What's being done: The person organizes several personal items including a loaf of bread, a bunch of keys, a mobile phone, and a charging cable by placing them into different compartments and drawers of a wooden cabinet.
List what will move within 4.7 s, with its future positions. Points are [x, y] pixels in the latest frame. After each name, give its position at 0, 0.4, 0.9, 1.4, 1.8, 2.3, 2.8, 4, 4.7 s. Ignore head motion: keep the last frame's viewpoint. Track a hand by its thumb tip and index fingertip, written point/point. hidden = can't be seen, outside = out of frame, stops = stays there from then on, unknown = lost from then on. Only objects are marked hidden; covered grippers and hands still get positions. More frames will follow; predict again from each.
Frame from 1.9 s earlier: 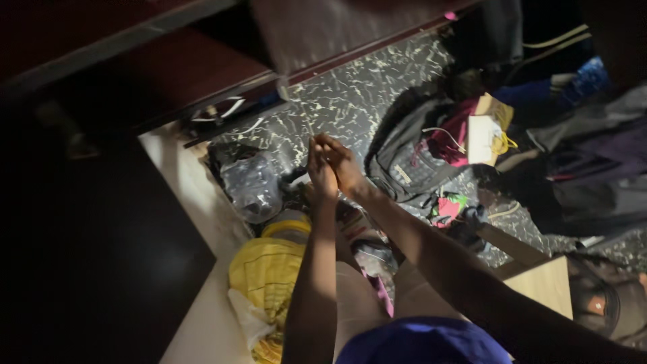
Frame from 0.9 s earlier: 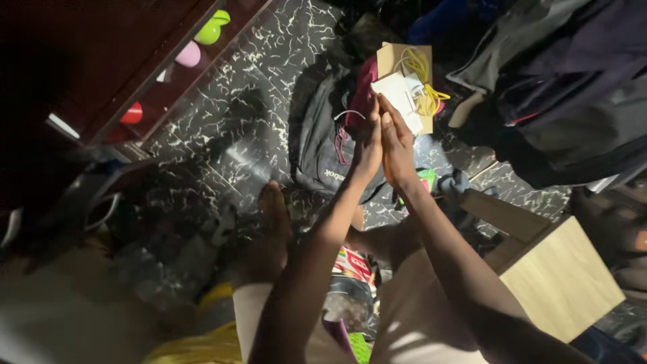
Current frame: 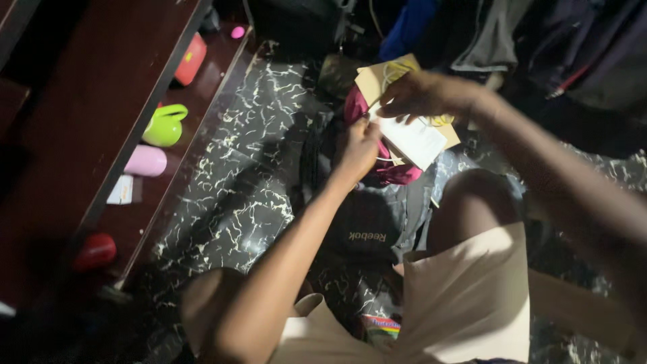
flat white box: [412, 139] [404, 142] [319, 136] [209, 152] [174, 171] [46, 204] [34, 224] [2, 260] [2, 260]
left hand: [373, 122]/[370, 126] [375, 151]/[357, 125] [288, 119]/[280, 119] [160, 140]/[147, 127] [126, 161]/[103, 155] [23, 254]/outside [49, 255]/outside [202, 190]/[172, 156] [365, 142]/[345, 110]
right hand: [383, 116]/[380, 103] [383, 149]/[383, 99] [303, 156]/[305, 84] [234, 186]/[223, 181] [199, 199]/[192, 182] [56, 201]/[49, 196] [34, 217]/[21, 197] [206, 195]/[152, 181] [372, 148]/[384, 113]

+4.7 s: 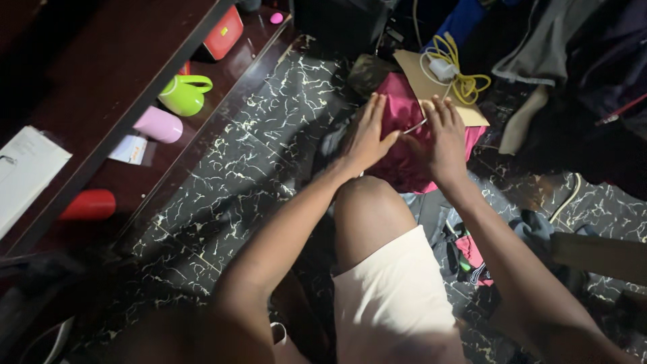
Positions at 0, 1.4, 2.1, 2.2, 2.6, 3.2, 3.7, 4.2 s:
yellow cable and white charger bundle: [451, 71] [465, 67] [440, 97] [425, 98] [367, 101] [160, 89] [129, 102] [145, 91]
left hand: [397, 134]/[382, 96] [448, 86]/[467, 50] [420, 128]/[437, 118] [410, 133]/[429, 120] [367, 122]/[380, 111] [196, 91]/[180, 67] [165, 100]/[130, 65] [199, 97]/[145, 66]
right hand: [404, 140]/[424, 103] [434, 135]/[441, 119] [456, 111]/[467, 111] [449, 103]/[466, 105] [381, 98]/[386, 92] [215, 61]/[200, 65] [186, 95]/[175, 76] [193, 84]/[183, 68]

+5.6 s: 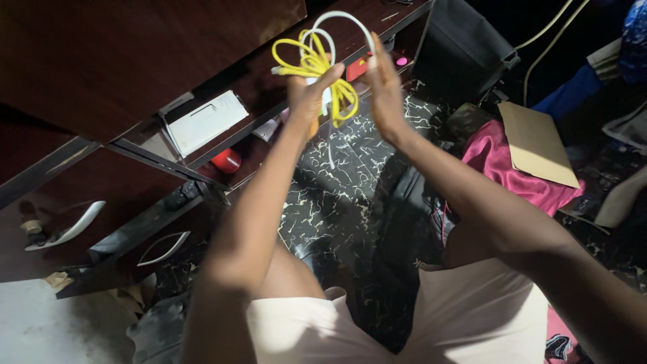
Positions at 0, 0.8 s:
left hand: [339, 69]/[331, 58] [332, 52]/[328, 51]
right hand: [367, 62]/[372, 40] [363, 109]/[349, 121]

